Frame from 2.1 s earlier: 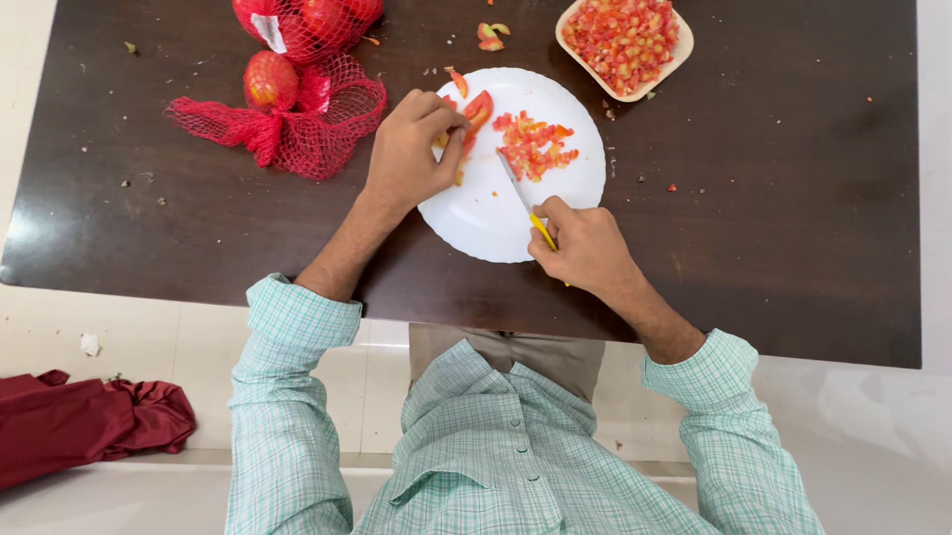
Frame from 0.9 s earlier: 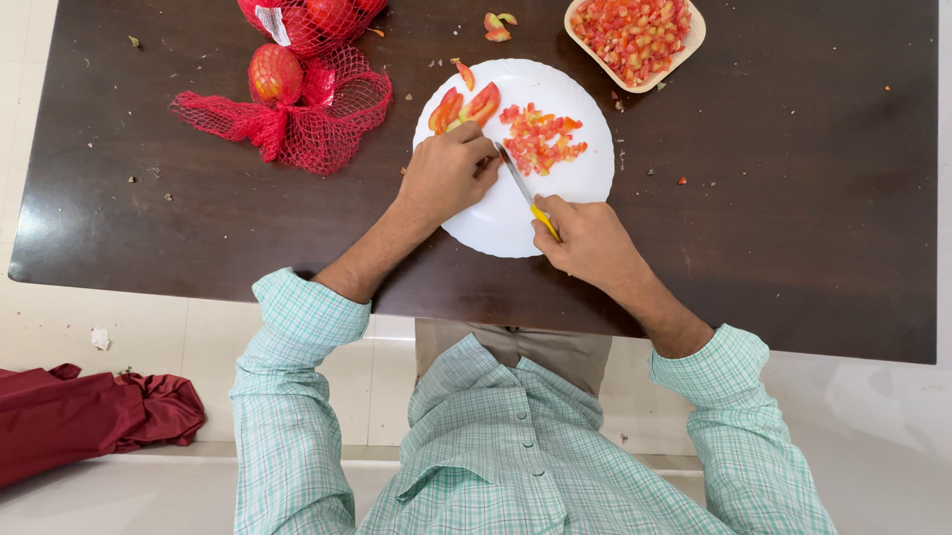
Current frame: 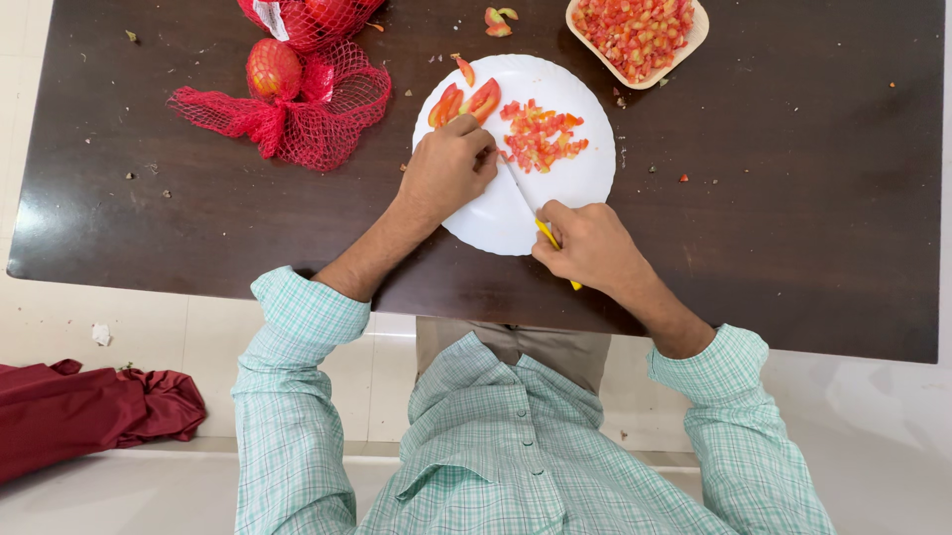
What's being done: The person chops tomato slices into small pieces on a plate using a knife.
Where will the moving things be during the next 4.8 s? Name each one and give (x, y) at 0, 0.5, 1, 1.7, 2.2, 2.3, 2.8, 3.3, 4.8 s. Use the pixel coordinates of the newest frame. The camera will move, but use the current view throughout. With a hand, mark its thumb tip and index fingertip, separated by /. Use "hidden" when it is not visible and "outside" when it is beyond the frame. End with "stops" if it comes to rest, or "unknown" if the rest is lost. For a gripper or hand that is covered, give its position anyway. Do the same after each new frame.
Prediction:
yellow-handled knife: (537, 220) (533, 215) (544, 214) (542, 213) (530, 208) (531, 216) (529, 197) (534, 198) (521, 213)
right hand: (539, 235)/(545, 221) (534, 229)/(541, 214) (543, 228)/(554, 218) (539, 226)/(547, 213) (529, 225)/(534, 207) (533, 228)/(538, 213) (527, 215)/(535, 199) (533, 214)/(540, 200) (521, 230)/(527, 214)

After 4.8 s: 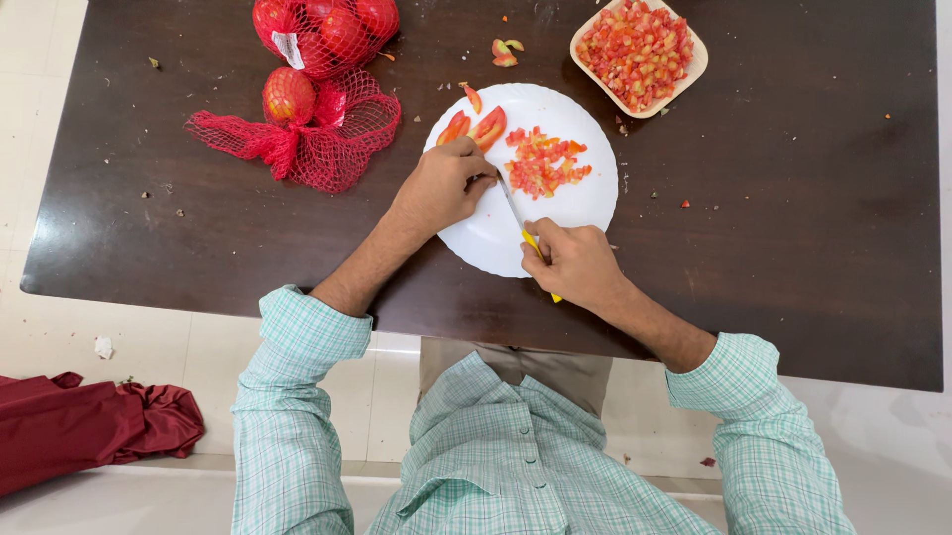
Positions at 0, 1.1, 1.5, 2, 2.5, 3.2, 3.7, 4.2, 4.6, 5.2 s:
yellow-handled knife: (525, 233) (521, 228) (521, 234) (528, 239) (520, 236) (530, 246) (527, 237) (522, 240) (535, 224) (538, 219)
left hand: (491, 185)/(493, 177) (491, 185)/(489, 174) (490, 184)/(487, 176) (487, 187)/(483, 178) (488, 187)/(487, 179) (486, 186)/(486, 177) (481, 186)/(484, 177) (479, 155)/(476, 149) (441, 130)/(443, 103) (458, 110)/(486, 101)
right hand: (525, 249)/(530, 234) (518, 244)/(523, 224) (520, 251)/(524, 234) (527, 250)/(535, 236) (519, 254)/(525, 235) (526, 261)/(537, 249) (525, 252)/(534, 240) (522, 254)/(526, 240) (534, 236)/(540, 223) (535, 231)/(543, 219)

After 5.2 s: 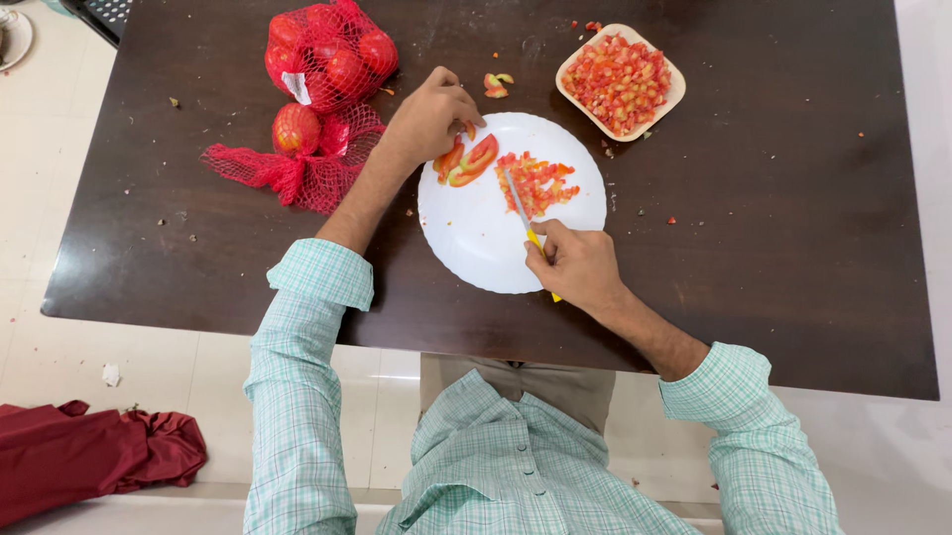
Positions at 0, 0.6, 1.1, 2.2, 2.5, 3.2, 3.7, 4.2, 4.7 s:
yellow-handled knife: (531, 233) (531, 231) (524, 240) (528, 245) (521, 247) stops
curved tomato strip: (470, 126) (476, 161) (481, 195) stops
left hand: (453, 132)/(479, 123) (453, 168)/(466, 153) (479, 206)/(484, 195) (480, 203)/(480, 193) (482, 203)/(481, 191) (482, 198)/(481, 188) (478, 207)/(478, 198) stops
right hand: (529, 245)/(535, 233) (529, 244)/(534, 231) (523, 253)/(526, 237) (526, 258)/(531, 246) (520, 261)/(524, 245) (520, 269)/(528, 256) stops

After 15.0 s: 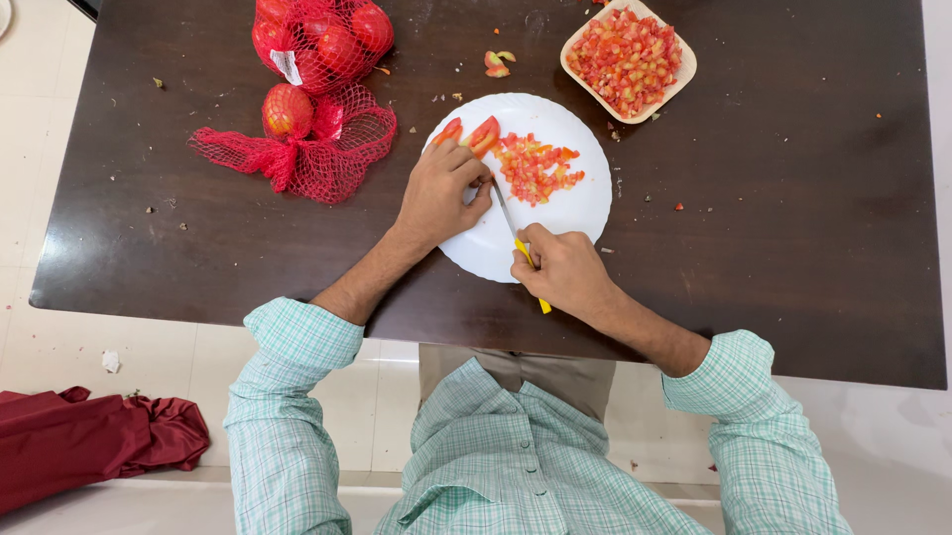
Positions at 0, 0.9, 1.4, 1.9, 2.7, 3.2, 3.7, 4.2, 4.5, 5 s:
thin tomato strip: (448, 131) (448, 131) (443, 136) (450, 142) (453, 143) (467, 148) (491, 172) (495, 178) stops
left hand: (485, 185)/(482, 180) (460, 161)/(469, 152) (440, 146)/(438, 126) (441, 150)/(441, 138) (440, 145)/(437, 135) (450, 150)/(447, 142) (478, 179)/(478, 168) (475, 172)/(478, 161) (467, 158)/(466, 147) (473, 156)/(471, 140)

